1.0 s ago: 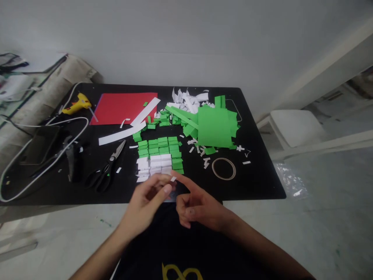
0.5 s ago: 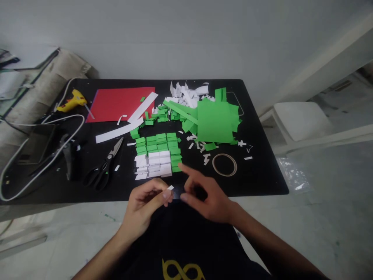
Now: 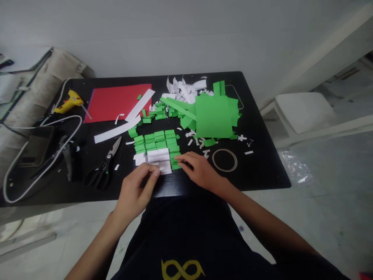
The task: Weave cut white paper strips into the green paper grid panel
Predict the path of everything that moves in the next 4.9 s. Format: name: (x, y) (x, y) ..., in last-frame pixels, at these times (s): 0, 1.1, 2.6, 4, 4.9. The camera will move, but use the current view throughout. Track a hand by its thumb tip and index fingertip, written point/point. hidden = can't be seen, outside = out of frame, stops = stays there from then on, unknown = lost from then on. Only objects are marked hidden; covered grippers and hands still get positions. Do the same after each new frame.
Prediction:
left hand: (159, 172)/(161, 175) (175, 165)/(174, 167) (173, 164)/(172, 166) stops

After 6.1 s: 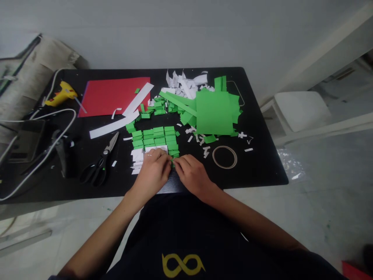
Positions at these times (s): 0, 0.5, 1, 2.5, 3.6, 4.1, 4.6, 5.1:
green and white paper grid panel: (155, 149) (155, 149) (155, 149) (155, 148) (155, 148) (161, 146) (165, 143) (165, 143)
left hand: (169, 160)/(172, 161) (169, 161)/(173, 162) (168, 161)/(172, 162) (170, 167)/(174, 165) (154, 167)/(160, 161) (155, 167)/(145, 150) (122, 162)/(120, 158) (103, 168)/(94, 166)
right hand: (175, 162)/(173, 165) (175, 162)/(174, 167) (175, 161)/(174, 167) (181, 167)/(174, 168) (181, 173)/(170, 165) (179, 173)/(176, 160) (217, 165)/(213, 144) (215, 163)/(216, 142)

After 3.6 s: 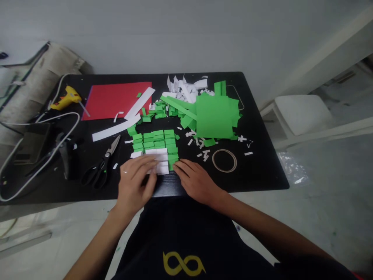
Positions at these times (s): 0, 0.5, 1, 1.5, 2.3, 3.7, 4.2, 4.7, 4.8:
green and white paper grid panel: (155, 152) (161, 150) (165, 147) stops
black-handled scissors: (104, 163) (104, 163) (106, 158) (104, 162) (116, 158) (161, 170) (128, 165) (102, 161) (102, 161)
roll of tape: (224, 160) (224, 160) (223, 161) (218, 159) (207, 162) (201, 172) (203, 181) (225, 164) (225, 164)
small white tape piece: hidden hidden hidden hidden hidden hidden (193, 173) (208, 153) (206, 153)
left hand: (154, 171)/(160, 164) (155, 171)/(146, 153) (123, 165)/(121, 161) (104, 170)/(96, 169) (113, 177)/(111, 170) (153, 181)/(153, 177) unknown
right hand: (181, 176)/(170, 168) (179, 177)/(176, 164) (216, 168)/(213, 148) (214, 167)/(215, 146) (209, 155)/(202, 143) (200, 180)/(191, 150) (205, 192)/(192, 164) (224, 167)/(212, 156) (215, 170)/(210, 152)

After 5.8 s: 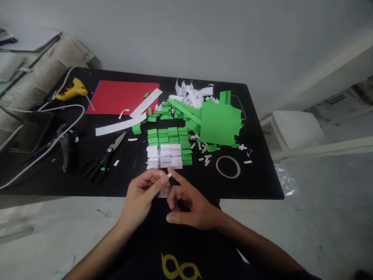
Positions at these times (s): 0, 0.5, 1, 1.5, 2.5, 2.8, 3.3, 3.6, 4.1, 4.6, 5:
small white tape piece: (169, 175) (156, 167) (163, 169) (169, 169) (167, 170) stops
left hand: (166, 177)/(166, 183) (155, 169)/(155, 174) (162, 173)/(163, 172) (166, 176)/(169, 175) (163, 174)/(165, 175) (163, 175)/(164, 175) (164, 174)/(163, 174) (164, 173)/(163, 173) stops
right hand: (167, 222)/(167, 168) (180, 170)/(176, 166) (181, 171)/(177, 170) (183, 169)/(176, 167) (183, 171)/(178, 172) (187, 175)/(180, 173) (180, 166)/(179, 160) (180, 160)/(174, 159) (182, 159)/(176, 162) (178, 166)/(174, 163) (181, 162)/(175, 165)

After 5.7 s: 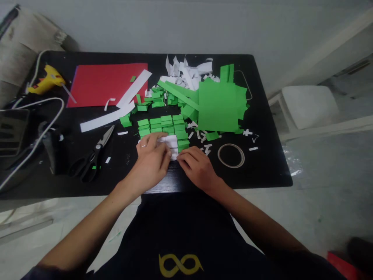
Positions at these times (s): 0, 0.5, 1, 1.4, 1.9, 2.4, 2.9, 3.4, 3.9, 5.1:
left hand: (169, 152)/(168, 157) (171, 153)/(169, 157) (171, 154)/(170, 155) (172, 152)/(168, 156) (166, 154)/(170, 152) (170, 156)/(170, 157) (168, 168)/(168, 165) (171, 161)/(172, 166) stops

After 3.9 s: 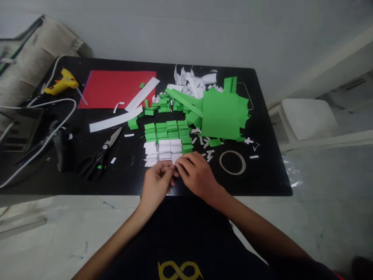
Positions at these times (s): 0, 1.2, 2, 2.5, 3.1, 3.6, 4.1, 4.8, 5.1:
right hand: (179, 164)/(176, 165) (182, 164)/(178, 167) (183, 163)/(179, 167) (183, 166)/(178, 168) (183, 165)/(179, 169) (183, 164)/(179, 168) (183, 164)/(179, 167) (182, 162)/(181, 166) (215, 146)/(210, 145)

